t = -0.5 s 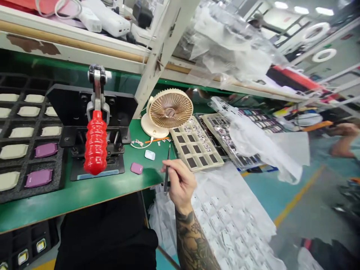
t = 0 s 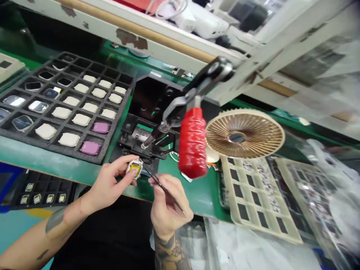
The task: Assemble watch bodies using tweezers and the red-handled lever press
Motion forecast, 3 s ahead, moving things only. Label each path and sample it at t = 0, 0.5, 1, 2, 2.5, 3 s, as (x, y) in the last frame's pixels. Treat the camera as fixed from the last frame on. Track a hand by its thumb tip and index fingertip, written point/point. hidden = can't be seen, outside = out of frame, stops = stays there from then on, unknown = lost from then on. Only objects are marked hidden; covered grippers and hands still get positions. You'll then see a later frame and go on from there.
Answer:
black tweezers: (165, 191) (164, 186) (169, 200) (240, 167) (200, 188) (200, 188)
beige watch body: (134, 168) (133, 169) (132, 167) (143, 173) (143, 181) (145, 181)
left hand: (137, 172)/(141, 159) (136, 175)/(141, 159) (135, 173)/(139, 158) (135, 171)/(133, 170) (132, 180)/(131, 172) (134, 181)/(132, 172)
right hand: (156, 183)/(158, 179) (153, 182)/(153, 177) (157, 192)/(156, 187) (226, 158)/(226, 150) (236, 197)/(223, 182) (245, 158)/(253, 159)

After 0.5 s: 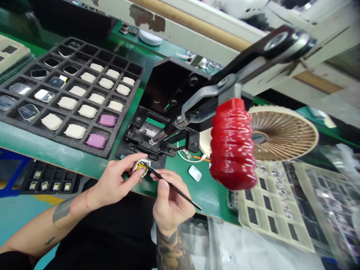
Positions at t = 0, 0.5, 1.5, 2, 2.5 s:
black tweezers: (172, 186) (178, 202) (261, 172) (208, 189) (208, 189)
beige watch body: (141, 167) (140, 165) (153, 173) (151, 179) (153, 180)
left hand: (142, 172)/(147, 156) (141, 171)/(146, 155) (141, 169)/(139, 167) stops
right hand: (160, 181)/(160, 176) (164, 192)/(164, 187) (244, 161)/(246, 152) (247, 201)/(234, 184) (259, 160)/(267, 162)

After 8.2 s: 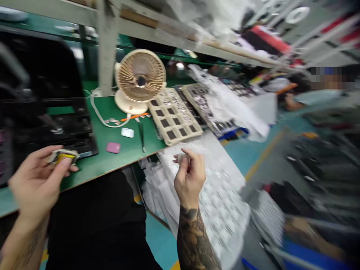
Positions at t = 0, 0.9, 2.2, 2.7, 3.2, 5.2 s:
red-handled press lever: (27, 135) (27, 135) (76, 91) hidden hidden hidden
beige watch body: hidden hidden hidden (84, 137) (95, 143) outside
beige watch body: (64, 157) (65, 153) (67, 157) (42, 179) (50, 151) hidden
beige watch back cover: (182, 158) (71, 152) hidden hidden hidden hidden
left hand: (71, 160)/(58, 148) (67, 163)/(65, 139) (66, 160)/(69, 151) (55, 181)/(44, 171) (50, 158)/(50, 143) outside
right hand: (181, 158)/(179, 148) (77, 156)/(67, 149) unknown

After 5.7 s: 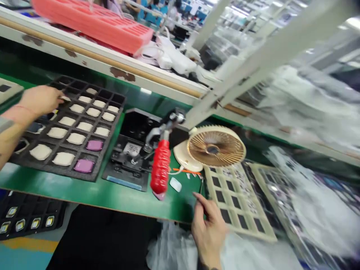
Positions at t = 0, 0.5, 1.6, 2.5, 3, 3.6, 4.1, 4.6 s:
black tweezers: (201, 191) (209, 220) (171, 217) (228, 187) (192, 199) stops
beige watch body: (84, 135) (125, 189) (134, 187) (140, 192) (141, 194) (137, 194) stops
right hand: (197, 202)/(193, 195) (196, 210)/(197, 203) (164, 210)/(162, 206) (212, 176)/(214, 171) (223, 204)/(214, 190) (223, 168)/(228, 168) (253, 172)/(248, 174) (146, 194)/(145, 194)

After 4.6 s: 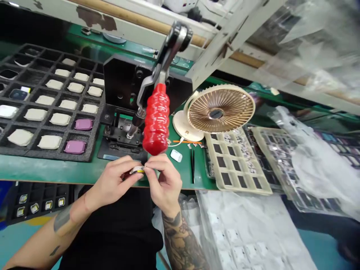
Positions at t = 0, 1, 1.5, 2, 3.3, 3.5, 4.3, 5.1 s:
beige watch body: hidden hidden hidden hidden hidden hidden (122, 141) (136, 153)
beige watch body: (138, 170) hidden hidden (124, 160) (134, 163) (136, 168) (119, 170) (122, 154)
beige watch back cover: hidden hidden (234, 241) (246, 232) (135, 161) hidden hidden hidden
right hand: (147, 166)/(145, 167) (223, 220)/(218, 210) (229, 238)/(229, 232) (244, 232)/(241, 217) (141, 164)/(138, 157) (141, 168)/(137, 166) (189, 155)/(216, 107) (139, 159)/(136, 145)

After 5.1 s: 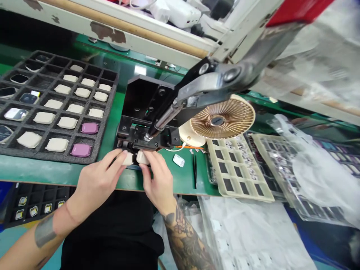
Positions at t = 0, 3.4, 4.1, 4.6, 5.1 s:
black tweezers: (195, 170) hidden (163, 172) (161, 176) (166, 178)
beige watch body: (142, 157) (53, 74) stops
beige watch body: (29, 98) (101, 160) (142, 168) stops
left hand: (123, 164)/(130, 153) (101, 155)/(106, 144) (143, 175)/(146, 157) (140, 179)/(149, 162) (143, 176)/(146, 161)

